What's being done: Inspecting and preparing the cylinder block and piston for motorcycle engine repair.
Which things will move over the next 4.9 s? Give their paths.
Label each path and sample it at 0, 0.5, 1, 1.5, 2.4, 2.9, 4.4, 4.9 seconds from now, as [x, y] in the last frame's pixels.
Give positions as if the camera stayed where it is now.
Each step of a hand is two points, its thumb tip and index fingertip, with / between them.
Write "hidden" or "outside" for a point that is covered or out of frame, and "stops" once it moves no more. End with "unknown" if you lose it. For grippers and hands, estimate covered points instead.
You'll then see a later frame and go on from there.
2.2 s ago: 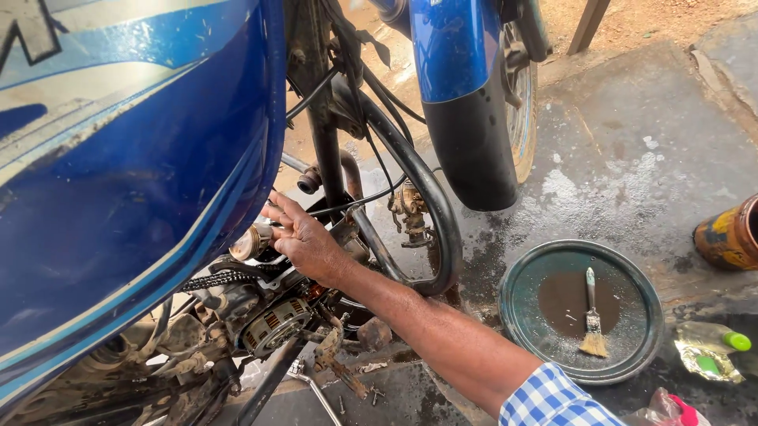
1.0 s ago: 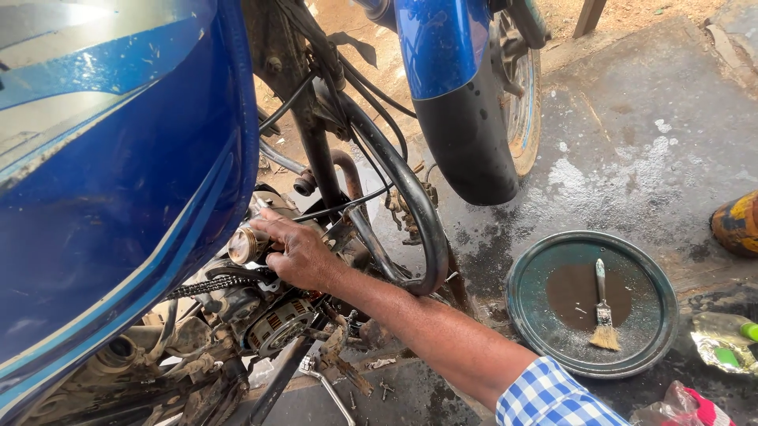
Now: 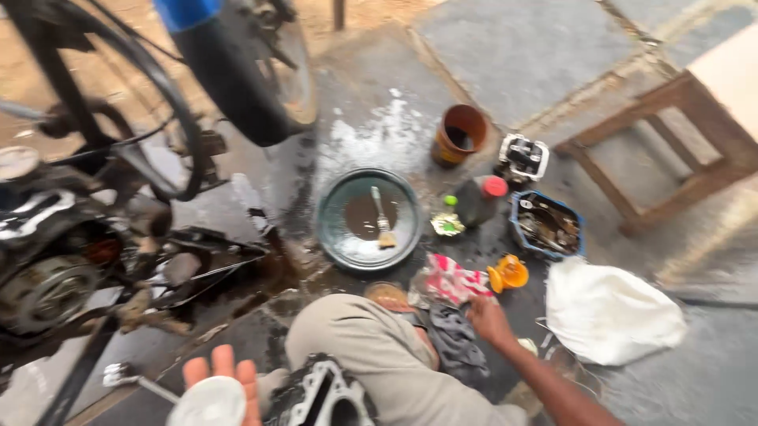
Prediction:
clean silver piston: [210, 406] outside outside outside hidden hidden [461, 297] [466, 293]
black finned cylinder block: [322, 396] [322, 396] [322, 396] [322, 396] [321, 385] [350, 345] [325, 361] [295, 353]
left hand: [176, 401]/[185, 371] outside/[185, 416] outside outside outside outside outside/[225, 420] outside/[204, 368]
right hand: [463, 313]/[464, 297] [458, 351]/[455, 338] [473, 324]/[471, 313] [447, 343]/[435, 334] outside outside/[355, 416] [483, 327]/[473, 273] [484, 324]/[476, 270]

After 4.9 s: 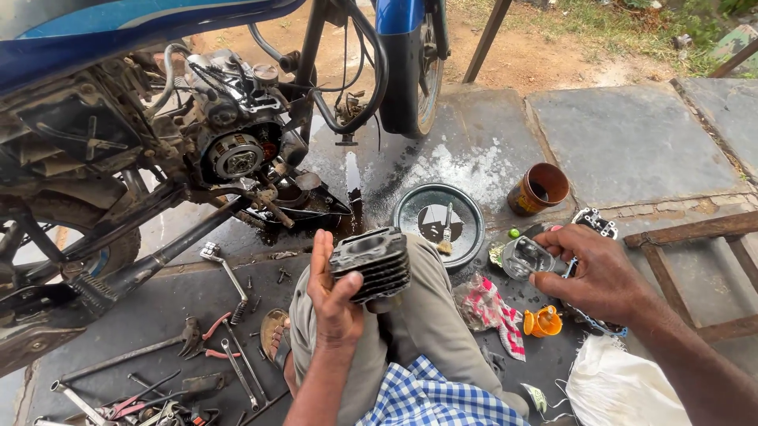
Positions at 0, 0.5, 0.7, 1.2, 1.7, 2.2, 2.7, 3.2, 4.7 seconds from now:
clean silver piston: [525, 258] [529, 262] [529, 260] [530, 264] [532, 256] [539, 253] [542, 269] [541, 271] [557, 275]
black finned cylinder block: [371, 267] [362, 274] [378, 274] [400, 297] [397, 321] [382, 328] [381, 296] [375, 298] [396, 291]
left hand: [352, 280]/[323, 234] [304, 267]/[360, 222] [325, 258]/[381, 216] [369, 284]/[422, 243] [383, 345]/[371, 296] [377, 354]/[345, 318] [365, 283]/[381, 253] [360, 285]/[379, 251] [397, 359]/[373, 253]
right hand: [532, 282]/[538, 246] [534, 284]/[538, 247] [534, 282]/[543, 247] [536, 285]/[542, 250] [540, 280]/[547, 245] [546, 275]/[555, 244] [547, 287]/[555, 255] [545, 290]/[554, 262] [560, 290]/[570, 267]

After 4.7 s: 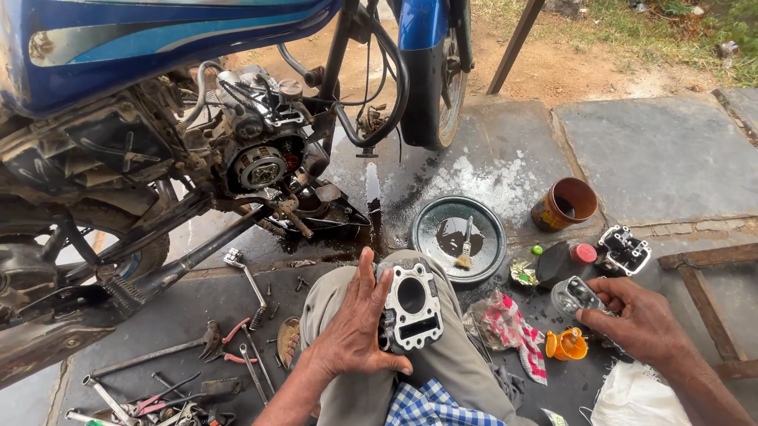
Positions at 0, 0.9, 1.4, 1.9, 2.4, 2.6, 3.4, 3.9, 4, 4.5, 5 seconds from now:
clean silver piston: [576, 297] [550, 300] [460, 289] [418, 279] [412, 281] [410, 279] [409, 277] [493, 275] [515, 273] [508, 272] [472, 275]
black finned cylinder block: [409, 306] [402, 295] [397, 290] stops
left hand: [407, 376]/[386, 268] [408, 343]/[369, 265] [409, 341]/[364, 261] [410, 345]/[348, 271] [416, 342]/[351, 280] [418, 343]/[350, 283] [417, 340]/[352, 285] [414, 338]/[353, 288] [414, 338]/[352, 288] [413, 341]/[352, 292] [414, 342]/[357, 294]
right hand: [578, 313]/[590, 290] [554, 320]/[561, 292] [466, 309]/[471, 280] [423, 296]/[429, 273] [414, 297]/[420, 275] [413, 296]/[421, 275] [413, 295]/[421, 275] [523, 280]/[493, 269] [547, 275]/[511, 267] [546, 271]/[514, 274] [500, 276]/[490, 276]

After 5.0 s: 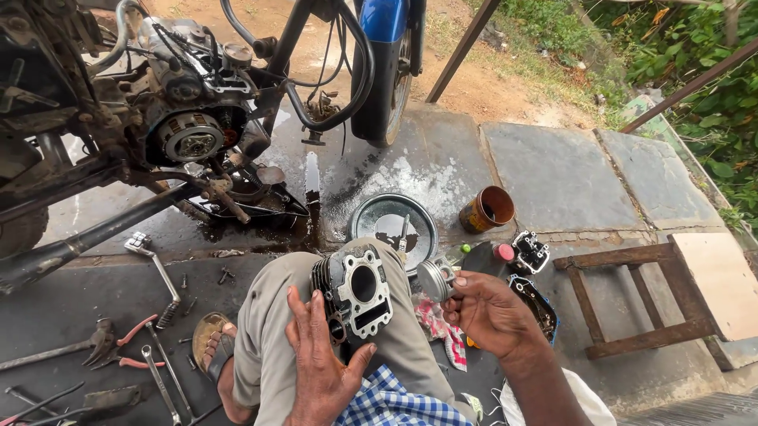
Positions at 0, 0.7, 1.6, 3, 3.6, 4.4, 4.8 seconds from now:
clean silver piston: [436, 279] [412, 275] [429, 273] [405, 272] [385, 279] [372, 305] [370, 310]
black finned cylinder block: [353, 293] [361, 289] [374, 285] [360, 293] [356, 300] stops
left hand: [370, 347]/[314, 294] [373, 347]/[322, 291] [354, 295]/[341, 277] [344, 306]/[320, 288] [357, 349]/[314, 294] [368, 345]/[334, 293] [370, 324]/[357, 291]
right hand: [464, 282]/[452, 281] [434, 275]/[430, 279] [450, 277]/[446, 279] [415, 286]/[410, 277] [388, 296]/[393, 280] [370, 329]/[390, 296] [366, 335]/[386, 302]

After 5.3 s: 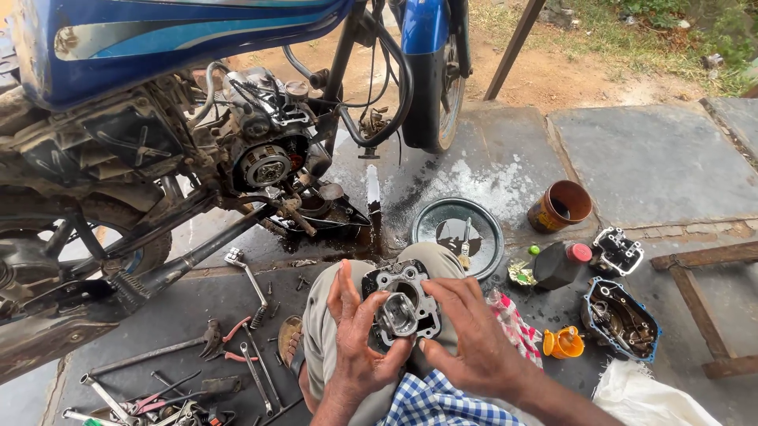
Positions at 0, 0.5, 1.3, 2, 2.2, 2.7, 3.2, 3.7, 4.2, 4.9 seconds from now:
clean silver piston: [398, 315] [404, 326] [406, 328] [457, 273] [453, 275] [439, 289] [435, 287] [434, 287] [425, 293] [429, 301]
left hand: [403, 334]/[386, 295] [408, 344]/[397, 300] [410, 346]/[399, 305] [389, 358]/[362, 304] [387, 359]/[362, 307] [388, 358]/[363, 309] stops
right hand: [429, 340]/[431, 280] [432, 352]/[401, 298] [426, 357]/[403, 298] [485, 258]/[443, 243] [482, 257]/[442, 245] [468, 280]/[444, 243] [461, 273]/[441, 247] [458, 268]/[437, 255] [450, 282]/[436, 254] [455, 293]/[438, 257]

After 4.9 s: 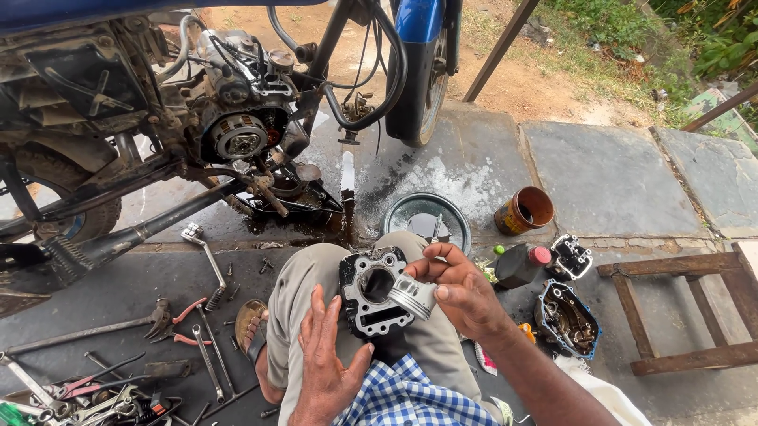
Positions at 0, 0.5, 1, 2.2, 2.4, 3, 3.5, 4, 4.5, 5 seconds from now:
clean silver piston: [413, 295] [403, 291] [399, 292] [404, 284] [400, 284] [390, 282] [389, 281] [391, 303] [394, 353] [398, 345]
left hand: [367, 352]/[337, 300] [368, 352]/[339, 301] [367, 353]/[339, 300] [386, 348]/[349, 293] [393, 339]/[350, 284] [398, 301]/[380, 259] [400, 299]/[385, 260] [392, 329]/[396, 277] [355, 377]/[419, 337] [368, 351]/[430, 323]
right hand: [442, 288]/[425, 252] [420, 304]/[425, 255] [416, 309]/[420, 260] [434, 274]/[405, 250] [427, 271]/[400, 257] [414, 272]/[379, 269] [409, 274]/[375, 271] [425, 290]/[380, 276] [427, 334]/[382, 325] [437, 352]/[376, 317]

